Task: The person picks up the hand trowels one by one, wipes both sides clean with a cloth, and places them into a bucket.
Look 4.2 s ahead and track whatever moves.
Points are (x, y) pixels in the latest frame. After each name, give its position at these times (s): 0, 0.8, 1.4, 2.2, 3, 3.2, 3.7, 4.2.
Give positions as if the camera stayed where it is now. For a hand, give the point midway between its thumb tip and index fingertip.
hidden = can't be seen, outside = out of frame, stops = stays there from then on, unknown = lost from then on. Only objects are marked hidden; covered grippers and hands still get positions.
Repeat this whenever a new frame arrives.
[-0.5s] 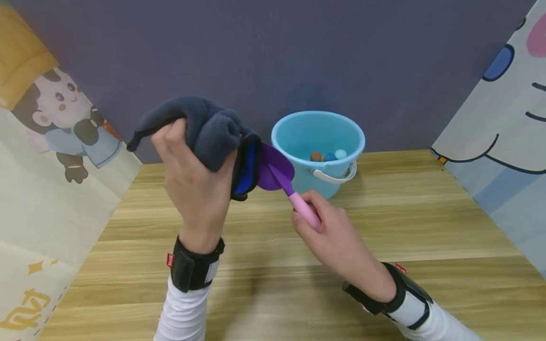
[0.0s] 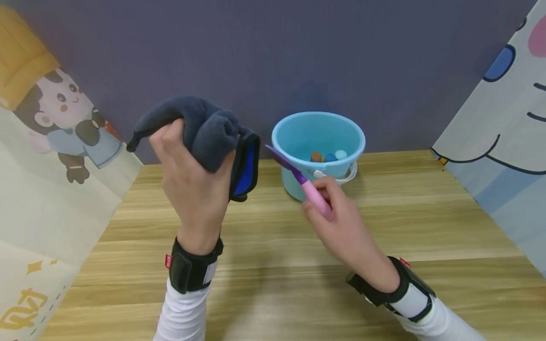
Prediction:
dark gray and blue cloth: (212, 140) (254, 157) (267, 161) (271, 162) (255, 157) (246, 154) (234, 153) (225, 150)
purple trowel with pink handle: (301, 179) (297, 182) (304, 196) (306, 203) (292, 198) (289, 197) (286, 201) (284, 201)
left hand: (207, 125) (256, 144) (274, 150) (277, 150) (260, 142) (253, 139) (239, 136) (229, 133)
right hand: (309, 198) (304, 195) (306, 204) (307, 208) (301, 211) (301, 213) (298, 217) (297, 218)

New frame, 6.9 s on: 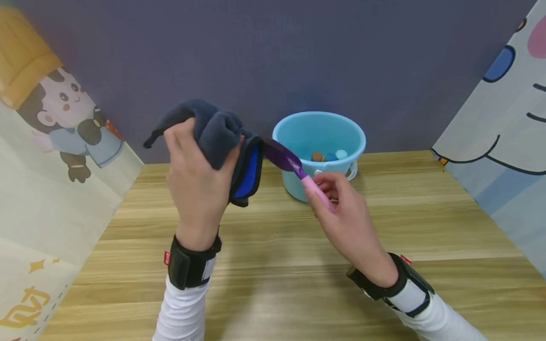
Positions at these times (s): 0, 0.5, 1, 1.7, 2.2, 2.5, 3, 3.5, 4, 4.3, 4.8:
dark gray and blue cloth: (218, 143) (255, 150) (275, 155) (274, 156) (270, 156) (267, 155) (255, 150) (241, 146) (226, 143) (221, 141) (213, 140)
purple trowel with pink handle: (300, 172) (296, 174) (306, 192) (305, 197) (302, 197) (300, 195) (292, 190) (289, 191) (287, 193) (285, 195) (290, 189)
left hand: (219, 129) (253, 139) (279, 148) (279, 148) (275, 148) (271, 147) (260, 142) (243, 135) (225, 130) (219, 129) (210, 128)
right hand: (312, 186) (307, 188) (301, 200) (300, 207) (298, 211) (298, 211) (296, 215) (294, 217) (295, 215) (297, 216) (305, 203)

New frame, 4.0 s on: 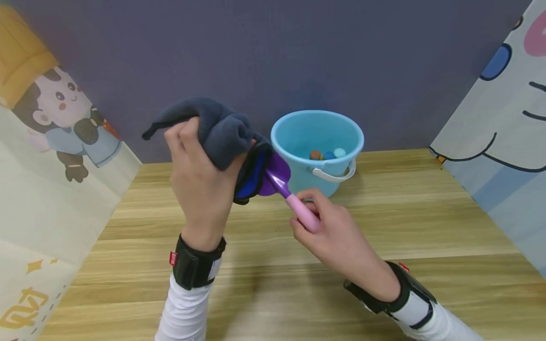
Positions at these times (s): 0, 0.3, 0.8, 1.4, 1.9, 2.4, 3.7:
dark gray and blue cloth: (224, 142) (220, 140) (212, 139) (214, 141) (217, 141) (221, 142) (233, 183)
purple trowel with pink handle: (286, 192) (284, 194) (289, 188) (320, 132) hidden hidden (328, 154)
left hand: (224, 129) (217, 128) (209, 127) (215, 129) (219, 130) (223, 130) (238, 165)
right hand: (294, 214) (296, 215) (304, 202) (330, 134) (329, 142) (326, 145) (357, 175)

